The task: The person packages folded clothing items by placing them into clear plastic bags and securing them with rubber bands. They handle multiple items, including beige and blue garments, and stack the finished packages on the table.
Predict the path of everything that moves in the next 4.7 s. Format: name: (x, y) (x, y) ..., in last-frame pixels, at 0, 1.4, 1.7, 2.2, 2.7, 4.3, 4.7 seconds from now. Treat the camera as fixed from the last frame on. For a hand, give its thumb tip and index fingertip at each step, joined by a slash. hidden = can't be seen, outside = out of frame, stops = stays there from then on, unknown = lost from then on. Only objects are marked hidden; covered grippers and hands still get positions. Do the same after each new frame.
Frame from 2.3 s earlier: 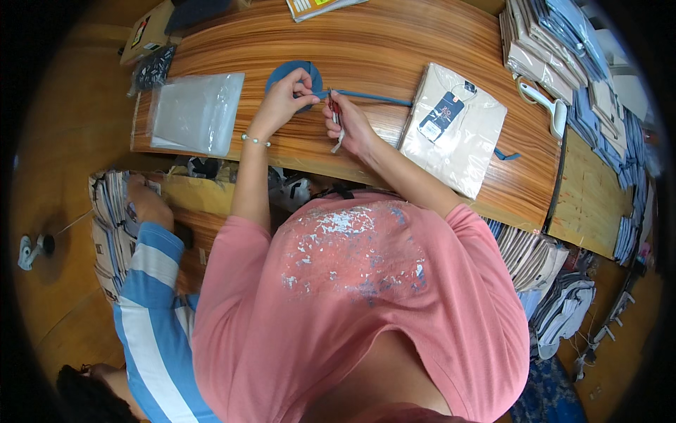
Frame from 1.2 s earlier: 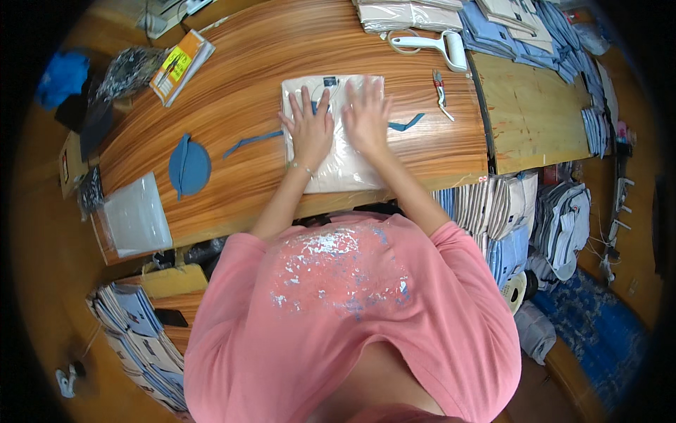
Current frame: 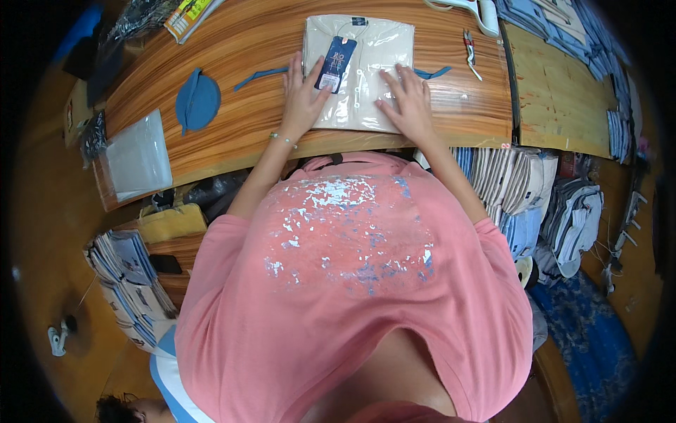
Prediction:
cut strip of blue ribbon: (275, 71) (346, 63) (361, 57) (372, 62) (400, 75) (389, 71) (400, 67)
left hand: (330, 85)/(321, 57) (375, 65)/(370, 57) (379, 65)/(374, 55) (368, 58)/(368, 67) (393, 74)/(394, 84) (380, 67)/(384, 65) (396, 75)/(397, 75)
right hand: (380, 101)/(385, 72) (372, 64)/(367, 52) (376, 51)/(375, 46) (382, 65)/(386, 62) (405, 77)/(409, 77) (401, 78)/(400, 76) (395, 76)/(390, 63)

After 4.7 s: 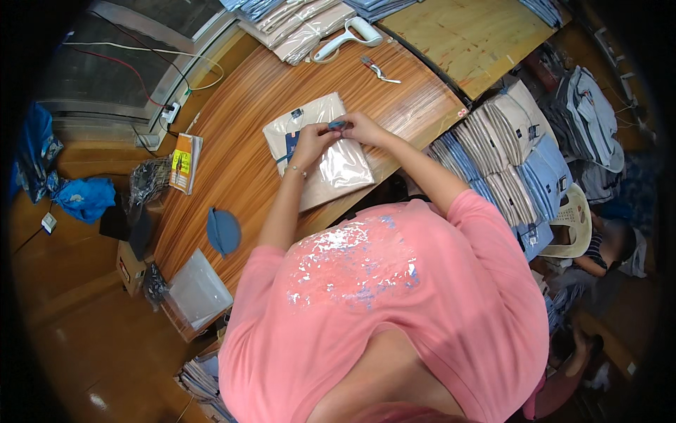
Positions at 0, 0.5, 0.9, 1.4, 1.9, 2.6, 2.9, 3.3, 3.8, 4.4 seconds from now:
cut strip of blue ribbon: (336, 126) (323, 133) (330, 125) (350, 122) (335, 116) (343, 130) (341, 122) (344, 133) stops
left hand: (338, 133)/(340, 133) (320, 137)/(316, 139) (327, 129)/(335, 127) (341, 127)/(339, 127) (336, 120)/(336, 126) (341, 132)/(335, 130) (343, 126)/(344, 124) (333, 136)/(332, 133) (338, 140)/(338, 127) (340, 141)/(340, 127)
right hand: (341, 134)/(332, 127) (334, 127)/(337, 124) (339, 125)/(340, 121) (349, 119)/(350, 116) (341, 125)/(340, 118) (340, 125)/(336, 120) (337, 122)/(336, 121) (351, 128)/(353, 124) (495, 153)/(499, 150) (470, 189)/(476, 179)

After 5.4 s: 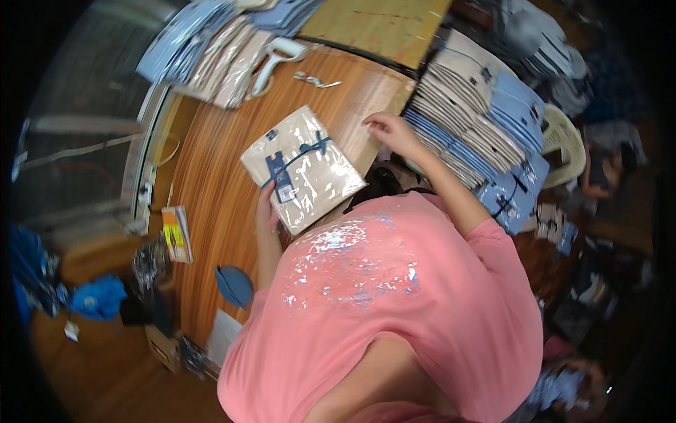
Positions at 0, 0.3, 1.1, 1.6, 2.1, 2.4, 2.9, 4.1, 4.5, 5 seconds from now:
bundle of beige shirts in clear plastic: (302, 169) (301, 169) (326, 137) outside outside outside outside stops
cut strip of blue ribbon: (307, 149) (297, 160) (340, 127) outside outside outside hidden hidden hidden hidden
left hand: (273, 181)/(282, 175) (274, 182)/(281, 175) (296, 153)/(305, 141) outside (305, 250)/(292, 258) (295, 280)/(285, 293) (185, 243)/(182, 243) (131, 244)/(128, 243) (121, 229)/(118, 227) (115, 228)/(116, 225)
right hand: (371, 133)/(367, 126) (310, 153)/(309, 145) (380, 122)/(386, 105) outside outside outside (322, 112)/(316, 101) (325, 154)/(312, 144) (327, 157)/(314, 145) unknown

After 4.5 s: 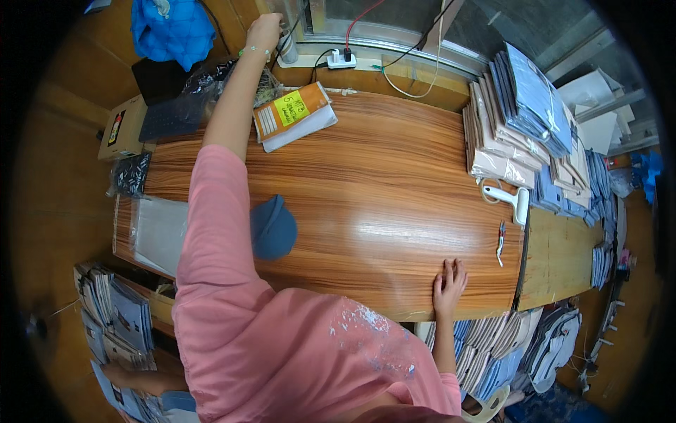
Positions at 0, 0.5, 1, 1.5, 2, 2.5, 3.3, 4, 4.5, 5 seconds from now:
roll of blue ribbon: (271, 229) (271, 229) (271, 229) (271, 229) (271, 229) (299, 253) (159, 297) (208, 294) hidden hidden
left hand: (281, 25)/(281, 20) (279, 15)/(282, 16) (282, 26)/(283, 23) (290, 30)/(289, 26) (283, 192)/(262, 165) (330, 268)/(312, 228) (170, 295)/(158, 287) (207, 294)/(194, 284) (207, 282)/(191, 274) (184, 270)/(178, 264)

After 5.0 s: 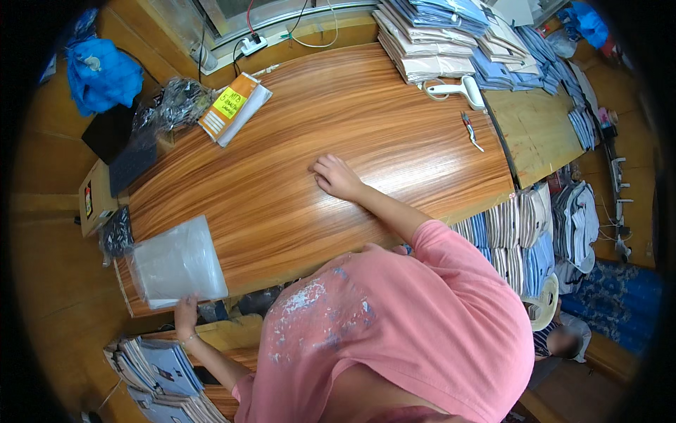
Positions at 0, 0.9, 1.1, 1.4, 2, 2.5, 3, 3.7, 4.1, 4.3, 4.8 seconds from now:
clear plastic bag: (175, 262) (175, 262) (175, 262) (175, 262) (180, 266) (177, 269) (200, 227) (201, 223) (118, 271) (175, 266) (177, 266)
left hand: (195, 291)/(189, 290) (310, 242)/(297, 226) (311, 236)/(298, 219) (219, 217)/(204, 206) (186, 245)/(168, 249) (176, 263)/(172, 259) (160, 209)/(171, 198) (180, 234)/(169, 220) (140, 287)/(135, 277) (193, 282)/(185, 267) (182, 256)/(164, 258)
right hand: (320, 178)/(315, 169) (431, 107)/(433, 98) (433, 110)/(436, 95) (426, 138)/(433, 123) (425, 140)/(432, 126) (426, 139)/(433, 125) (260, 231)/(241, 152) (260, 147)/(254, 138) (315, 164)/(310, 162) (339, 181)/(335, 178) (392, 164)/(395, 146)

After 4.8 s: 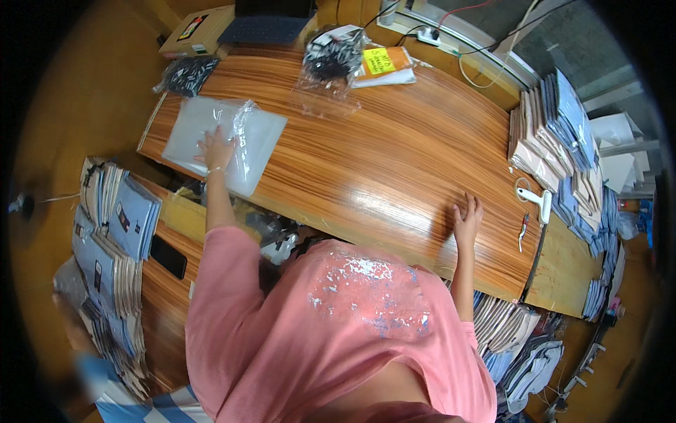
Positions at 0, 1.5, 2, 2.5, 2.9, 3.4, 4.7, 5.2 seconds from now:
clear bag of black labels: (333, 58) (338, 23) stops
left hand: (231, 137)/(214, 124) (345, 12)/outside (341, 13)/outside (353, 172)/(340, 143) (355, 186)/(342, 164) (334, 304)/(325, 295) (325, 315)/(316, 304) (340, 306)/(332, 297)
right hand: (457, 206)/(468, 195) (462, 229)/(473, 218) (463, 229)/(473, 219) (462, 227)/(474, 217) (455, 220)/(468, 206) (450, 252)/(458, 235) (472, 274)/(488, 263) (477, 274)/(484, 270)

